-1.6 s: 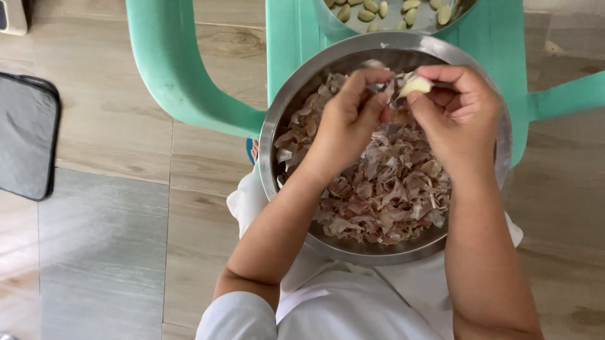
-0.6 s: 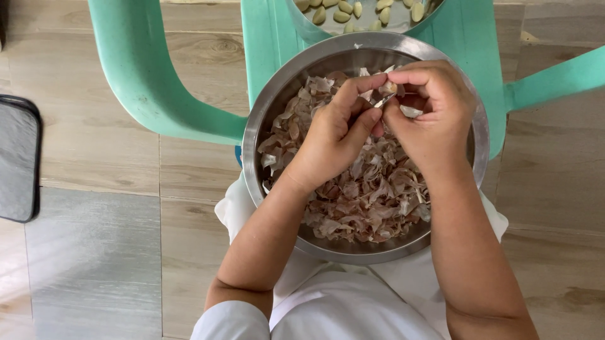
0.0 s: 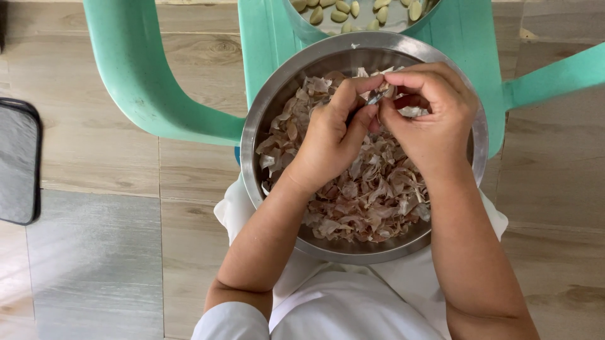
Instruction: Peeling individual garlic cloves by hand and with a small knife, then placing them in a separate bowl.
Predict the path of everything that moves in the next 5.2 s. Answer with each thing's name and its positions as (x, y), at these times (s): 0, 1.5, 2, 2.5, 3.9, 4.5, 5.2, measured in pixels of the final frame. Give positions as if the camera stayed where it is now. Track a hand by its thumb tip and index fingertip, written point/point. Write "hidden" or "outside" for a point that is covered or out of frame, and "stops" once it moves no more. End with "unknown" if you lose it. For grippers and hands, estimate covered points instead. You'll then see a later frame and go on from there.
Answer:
small knife with teal handle: (366, 104) (329, 152) (322, 150) (323, 148) hidden (308, 122) (323, 93)
left hand: (371, 111)/(380, 81) (348, 89)/(353, 73) (341, 89)/(345, 72) (340, 88)/(344, 69) (335, 92)/(346, 70) (319, 77)/(321, 65) (331, 82)/(335, 66)
right hand: (385, 88)/(387, 77) (387, 90)/(397, 64) (397, 91)/(408, 73) (392, 92)/(394, 73) (392, 107)/(377, 79) (390, 21)/outside (345, 138)/(343, 124)

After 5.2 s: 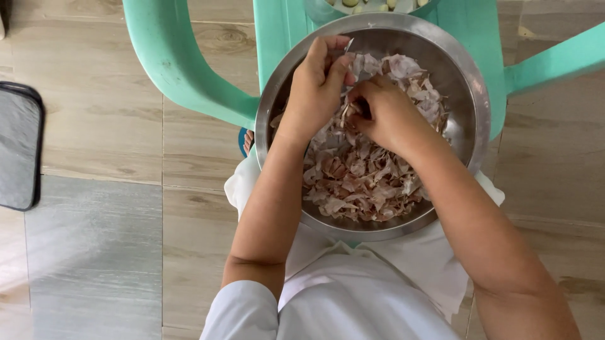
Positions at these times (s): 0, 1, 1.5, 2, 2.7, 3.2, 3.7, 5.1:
small knife with teal handle: (336, 71) (361, 81) (361, 81) (345, 123) (368, 77) (374, 90) (372, 83) (340, 101)
garlic clove: (354, 110) (379, 74) (378, 75) (375, 75) (383, 77) (381, 86) (379, 84) (362, 96)
left hand: (344, 59)/(348, 44) (377, 85)/(364, 75) (375, 87)/(363, 75) (376, 88)/(363, 78) (380, 84)/(382, 59) (371, 100)/(370, 82) (359, 94)/(368, 81) (317, 58)/(331, 33)
right hand: (354, 118)/(352, 104) (387, 75)/(382, 61) (382, 74)/(378, 64) (384, 76)/(377, 65) (389, 71)/(385, 53) (384, 85)/(381, 54) (382, 93)/(385, 54) (369, 91)/(359, 85)

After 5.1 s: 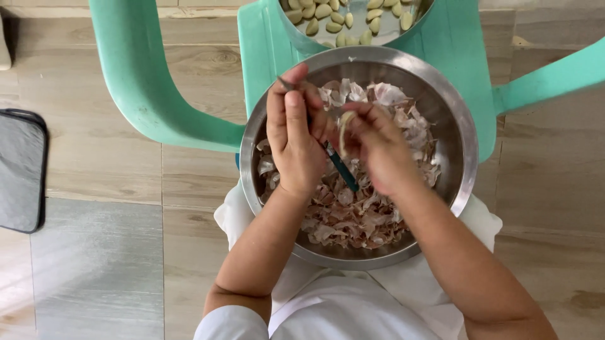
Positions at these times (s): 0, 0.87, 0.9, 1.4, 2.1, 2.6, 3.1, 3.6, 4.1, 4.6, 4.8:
small knife with teal handle: (320, 135) (363, 108) (366, 107) (366, 111) (364, 114) (361, 111) (363, 117) (358, 110) (352, 106) (342, 98) (353, 102)
garlic clove: (347, 123) (375, 113) (378, 113) (377, 95) (378, 98) (375, 97) (382, 107) (383, 107) (379, 113) (399, 91) (397, 90)
left hand: (293, 95)/(306, 70) (354, 116)/(363, 78) (357, 119)/(365, 81) (369, 120)/(369, 85) (369, 120)/(375, 89) (362, 114)/(369, 84) (368, 120)/(379, 94) (359, 117)/(369, 87) (354, 115)/(362, 86) (344, 108)/(343, 70) (354, 117)/(357, 80)
right hand: (353, 118)/(343, 112) (377, 95)/(375, 80) (379, 93)/(378, 78) (389, 90)/(395, 80) (384, 97)/(388, 83) (379, 97)/(389, 84) (390, 102)/(398, 87) (393, 108)/(388, 94) (385, 114)/(383, 102) (400, 96)/(388, 70) (400, 99)/(396, 71)

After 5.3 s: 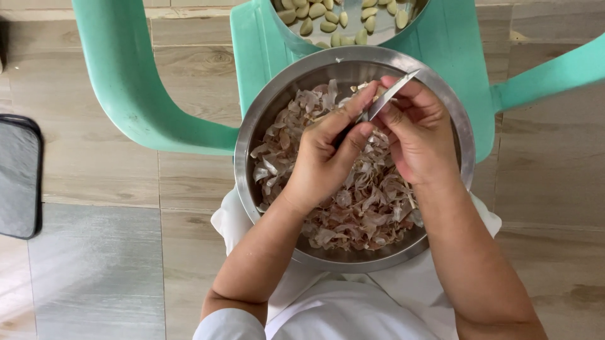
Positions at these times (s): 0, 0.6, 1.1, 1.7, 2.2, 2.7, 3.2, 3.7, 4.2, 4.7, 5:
small knife with teal handle: (363, 117) (365, 121) (367, 120) (364, 116) (357, 115) (363, 119) (332, 112) (368, 121) stops
garlic clove: (384, 93) (387, 92) (387, 93) (387, 101) (384, 101) (383, 108) (380, 97) (386, 91) (385, 93) (382, 98) (388, 97)
left hand: (370, 128)/(369, 87) (375, 130)/(374, 91) (373, 127)/(375, 92) (368, 124)/(374, 92) (365, 121)/(373, 86) (360, 127)/(368, 99) (330, 115)/(337, 79) (377, 131)/(380, 83) (366, 127)/(375, 90) (361, 124)/(373, 92) (368, 128)/(379, 95)
right hand: (381, 107)/(385, 80) (392, 99)/(387, 78) (390, 100)/(386, 77) (398, 96)/(386, 80) (391, 102)/(386, 86) (387, 110)/(388, 89) (381, 100)/(386, 75) (388, 97)/(396, 73) (386, 103)/(391, 77) (386, 102)/(389, 80) (381, 106)/(392, 79)

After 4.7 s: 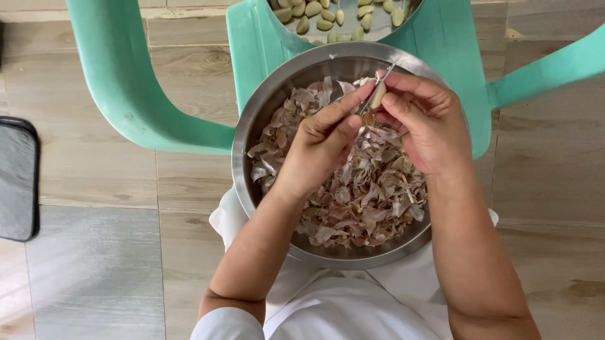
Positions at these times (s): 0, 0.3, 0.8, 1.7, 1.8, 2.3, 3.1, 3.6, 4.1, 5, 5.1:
small knife with teal handle: (359, 112) (361, 113) (363, 113) (366, 118) (366, 117) (353, 106) (357, 111) (356, 118) (349, 116) (341, 111) (345, 117)
garlic clove: (378, 94) (383, 94) (382, 93) (388, 87) (388, 87) (382, 98) (380, 96) (384, 86) (395, 88) (413, 74) (415, 68)
left hand: (357, 120)/(368, 88) (364, 124)/(374, 91) (364, 120)/(374, 90) (373, 128)/(379, 79) (372, 126)/(380, 79) (352, 113)/(365, 80) (363, 121)/(373, 87) (354, 117)/(369, 91) (347, 116)/(363, 88) (342, 121)/(357, 89) (347, 126)/(363, 93)
right hand: (382, 99)/(385, 77) (377, 102)/(387, 76) (381, 95)/(384, 76) (394, 92)/(392, 74) (394, 92)/(392, 74) (385, 100)/(383, 86) (380, 102)/(388, 84) (395, 84)/(392, 72) (393, 97)/(399, 69) (426, 68)/(418, 53) (425, 62)/(420, 49)

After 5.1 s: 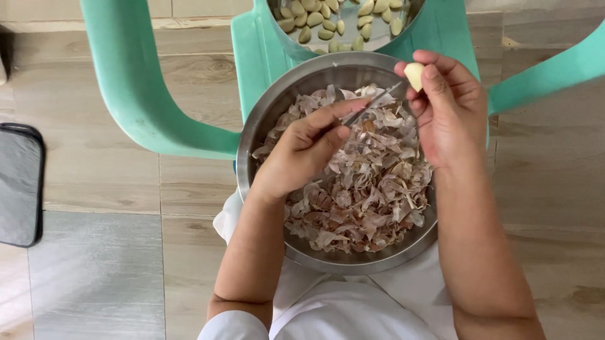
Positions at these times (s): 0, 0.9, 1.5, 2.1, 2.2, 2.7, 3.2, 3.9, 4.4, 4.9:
small knife with teal handle: (346, 123) (320, 101) (324, 97) (357, 120) (356, 120) (358, 119) (359, 120) (355, 117) (354, 117) (363, 122)
garlic clove: hidden hidden (336, 105) (381, 94) (380, 93) (380, 92) (379, 101) (379, 104) (391, 90) (387, 91)
left hand: (347, 132)/(364, 100) (319, 105)/(326, 82) (321, 101)/(329, 82) (354, 129)/(362, 95) (359, 130)/(365, 96) (362, 123)/(369, 88) (357, 129)/(367, 100) (361, 126)/(375, 92) (358, 132)/(358, 89) (367, 129)/(375, 95)
right hand: (423, 70)/(418, 58) (324, 133)/(320, 136) (341, 123)/(340, 105) (385, 94)/(377, 79) (383, 96)/(376, 80) (381, 95)/(378, 78) (387, 100)/(384, 82) (381, 107)/(383, 86) (398, 100)/(396, 76) (392, 106)/(393, 77)

